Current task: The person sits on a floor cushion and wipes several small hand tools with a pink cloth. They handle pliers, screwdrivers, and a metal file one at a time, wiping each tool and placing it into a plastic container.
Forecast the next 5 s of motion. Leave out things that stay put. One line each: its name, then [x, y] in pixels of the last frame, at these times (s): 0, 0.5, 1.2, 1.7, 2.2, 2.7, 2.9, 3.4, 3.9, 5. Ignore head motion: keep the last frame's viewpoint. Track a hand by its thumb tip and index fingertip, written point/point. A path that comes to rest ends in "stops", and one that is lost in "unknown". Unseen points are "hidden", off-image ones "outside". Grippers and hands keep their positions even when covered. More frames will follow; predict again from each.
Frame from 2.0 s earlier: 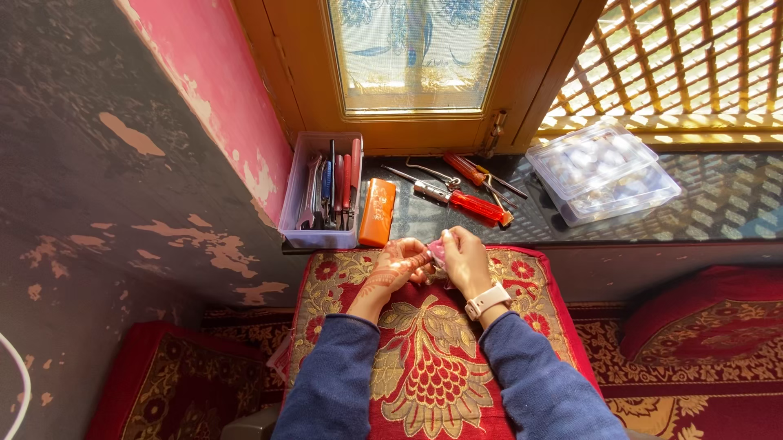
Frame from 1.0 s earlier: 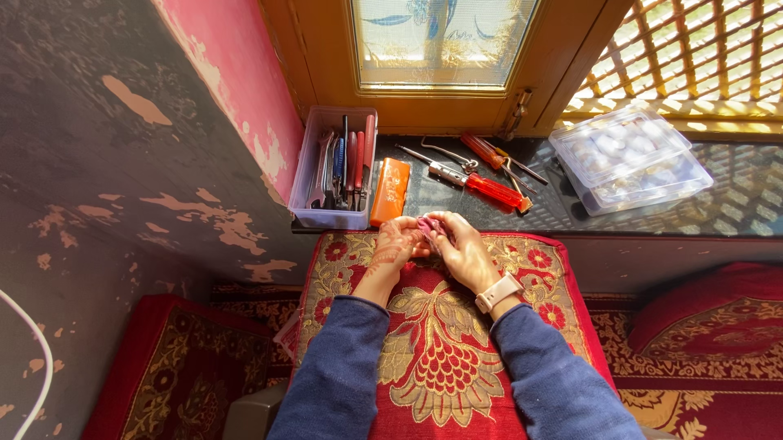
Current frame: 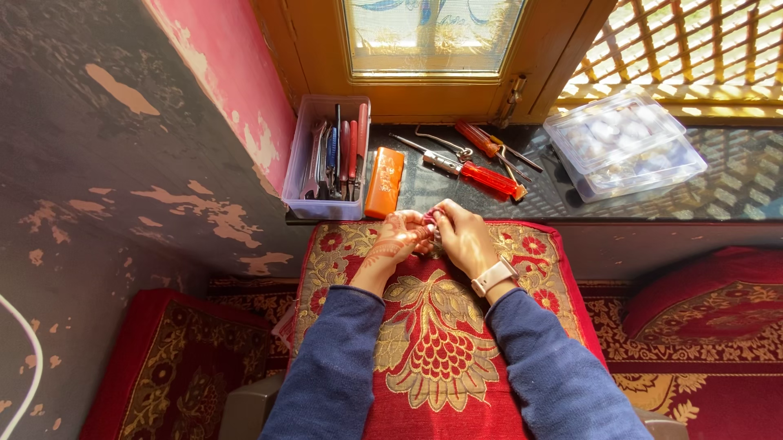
pink cloth: [432, 224] [435, 219] [438, 223] [427, 216] [430, 214] [420, 221] [442, 204] [422, 215] [439, 215] [443, 219]
small dark metal tool bit: hidden hidden hidden hidden hidden [411, 215] [417, 218] [424, 225] [431, 231] [432, 230]
left hand: [436, 226]/[433, 226] [422, 211]/[420, 219] [427, 217]/[427, 230] [421, 215]/[423, 219] [414, 213]/[419, 217] [405, 208]/[407, 214] [412, 212]/[411, 219] [414, 214]/[417, 222] [428, 225]/[424, 232] [432, 236]/[428, 228]
right hand: [440, 215]/[437, 217] [430, 223]/[430, 217] [433, 219]/[435, 214] [426, 228]/[427, 198] [427, 227]/[431, 214] [423, 231]/[422, 223] [443, 213]/[440, 204] [425, 223]/[420, 210] [443, 217]/[440, 215] [444, 213]/[443, 221]

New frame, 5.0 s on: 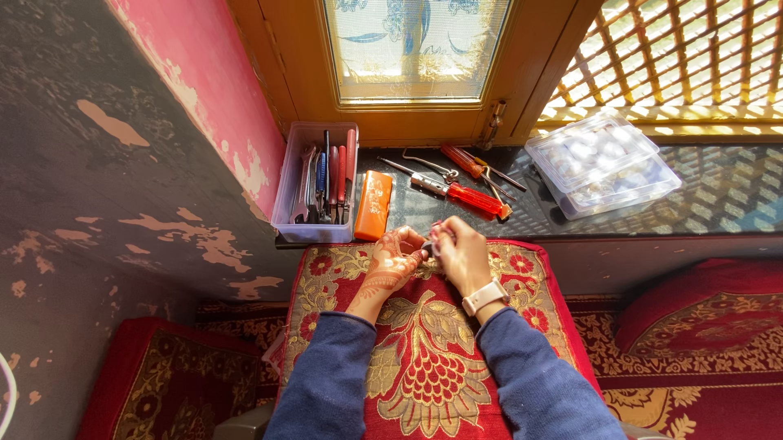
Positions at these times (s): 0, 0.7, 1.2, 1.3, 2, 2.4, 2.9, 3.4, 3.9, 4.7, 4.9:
pink cloth: [438, 237] [447, 273] [448, 277] [447, 278] [443, 271] [430, 276] [431, 275] [434, 275] [448, 238] [441, 247] [437, 245]
small dark metal tool bit: [427, 248] [443, 239] [447, 241] [442, 242] [434, 237] [376, 213] hidden hidden hidden hidden hidden
silver cylindrical metal tool: [428, 185] [428, 185] [428, 185] [428, 185] [428, 185] [428, 185] [428, 185] [428, 185] [428, 185] [423, 233] [416, 242]
left hand: [427, 254]/[423, 246] [435, 247]/[437, 237] [442, 250]/[437, 241] [436, 255]/[436, 240] [437, 243]/[433, 232] [383, 214]/[383, 213] [302, 211]/[283, 198] [364, 219]/[365, 201] [415, 265]/[413, 250] [397, 247]/[389, 209] [413, 244]/[415, 229]
right hand: [438, 230]/[437, 239] [459, 228]/[444, 238] [455, 227]/[430, 237] [455, 226]/[431, 240] [454, 228]/[430, 240] [433, 235]/[422, 257] [426, 235]/[419, 255] [427, 238]/[420, 253] [449, 215]/[457, 193] [431, 234]/[444, 221] [428, 231]/[437, 220]

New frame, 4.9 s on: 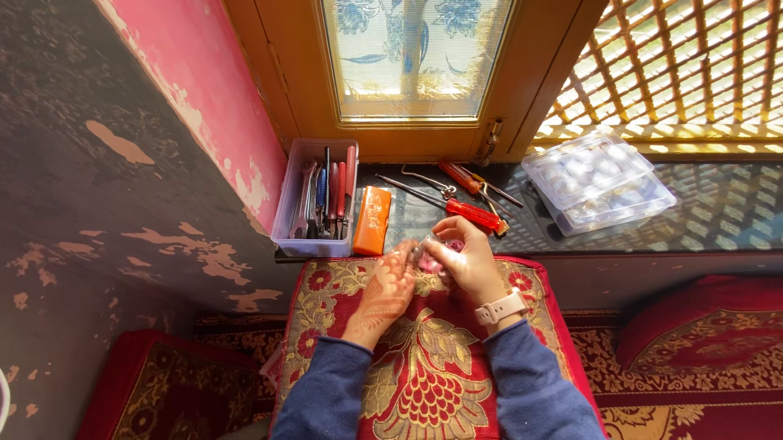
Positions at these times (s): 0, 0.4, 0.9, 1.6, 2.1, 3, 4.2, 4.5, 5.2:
pink cloth: [437, 257] [426, 247] [456, 250] [447, 273] [443, 241] [447, 265] [409, 255] [412, 254] [416, 271]
left hand: [413, 256]/[416, 240] [409, 267]/[415, 256] [414, 256]/[432, 264] [416, 255]/[427, 254] [444, 275]/[438, 248] [415, 242]/[420, 260] [397, 245]/[406, 253] [406, 245]/[410, 260] [392, 238]/[407, 245]
right hand: [428, 243]/[438, 232] [445, 239]/[430, 228] [472, 220]/[454, 228] [455, 270]/[447, 268] [444, 245]/[450, 248] [442, 252]/[440, 274] [425, 261]/[407, 247] [420, 266]/[419, 254] [419, 264]/[405, 270]

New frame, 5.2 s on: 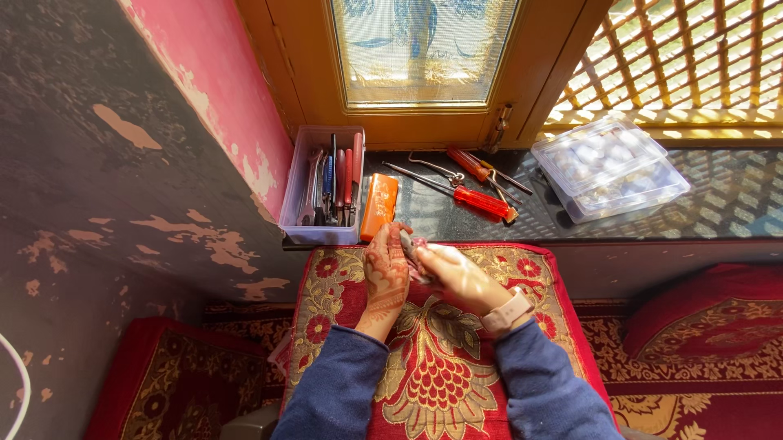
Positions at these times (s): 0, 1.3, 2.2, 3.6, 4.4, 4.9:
pink cloth: [420, 259] [425, 270] [448, 221] [442, 227] [441, 229] [446, 220]
silver cylindrical metal tool: [409, 247] [417, 231] [436, 256] [431, 246] stops
left hand: [396, 226]/[410, 233] [420, 230]/[428, 232] [430, 244]/[436, 253] [428, 245]/[432, 244] [435, 246]/[433, 247] [438, 252]/[428, 246]
right hand: [422, 253]/[409, 259] [424, 242]/[417, 260] [455, 219]/[443, 225] [445, 226]/[436, 220] [445, 240]/[444, 228] [460, 221]/[442, 211]

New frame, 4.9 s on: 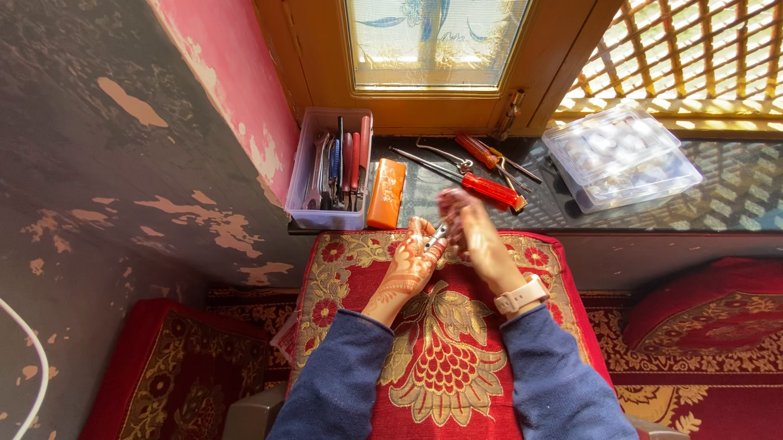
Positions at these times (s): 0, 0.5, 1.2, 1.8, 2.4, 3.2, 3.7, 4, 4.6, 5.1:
pink cloth: [451, 210] [470, 213] [457, 217] [439, 228] [453, 216] [441, 227] [436, 235] stops
silver cylindrical metal tool: [437, 236] [450, 236] [445, 236] [426, 231] [438, 234] [426, 236] [410, 234] stops
left hand: [442, 242]/[432, 236] [450, 242]/[444, 236] [449, 237]/[443, 236] [427, 220]/[430, 228] [421, 219]/[429, 231] [411, 222]/[419, 227] [421, 213]/[408, 213] [485, 272]/[471, 270] [489, 309]/[477, 319] [397, 311]/[417, 332]
right hand: [466, 211]/[447, 200] [486, 202]/[467, 221] [464, 210]/[459, 226] [445, 234]/[432, 221] [470, 210]/[450, 206] [446, 223]/[436, 222] [430, 243]/[427, 241] stops

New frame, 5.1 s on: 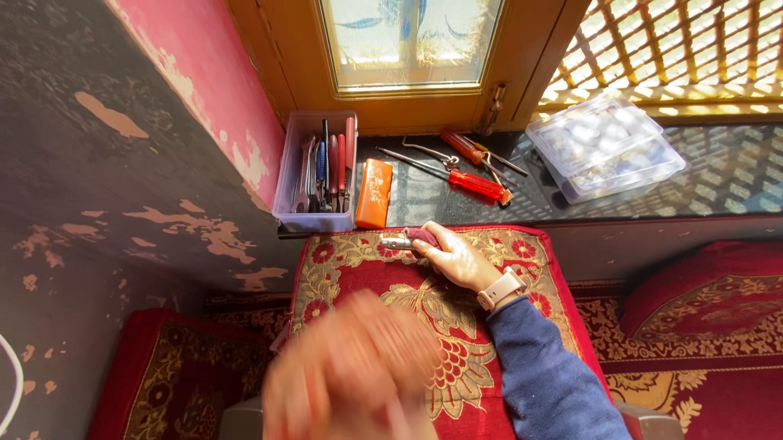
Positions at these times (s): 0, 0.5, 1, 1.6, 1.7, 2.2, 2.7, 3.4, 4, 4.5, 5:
pink cloth: [421, 237] [421, 236] [413, 242] [410, 244] [412, 244] [429, 248] [440, 229] [441, 213] [458, 206] [450, 206] [446, 206]
silver cylindrical metal tool: [396, 242] [401, 234] [399, 235] [396, 242] [397, 241] [418, 219] [419, 224] [434, 235] [442, 228] [434, 230] [430, 225]
left hand: [366, 316]/[391, 335] [389, 222]/[387, 245] [392, 226]/[391, 228] [394, 222]/[401, 243] [389, 219]/[400, 244] [416, 232]/[423, 239] [418, 231]/[426, 230] [428, 243]/[430, 243] [427, 234]/[439, 247] [435, 241]/[438, 241] [420, 229]/[434, 238]
right hand: [416, 245]/[417, 245] [416, 240]/[415, 244] [409, 250]/[408, 236] [404, 250]/[415, 241] [407, 247]/[415, 244] [426, 228]/[417, 238] [432, 223]/[429, 231] [446, 216]/[439, 214] [457, 205]/[454, 197] [447, 215]/[446, 204] [447, 212]/[441, 201]

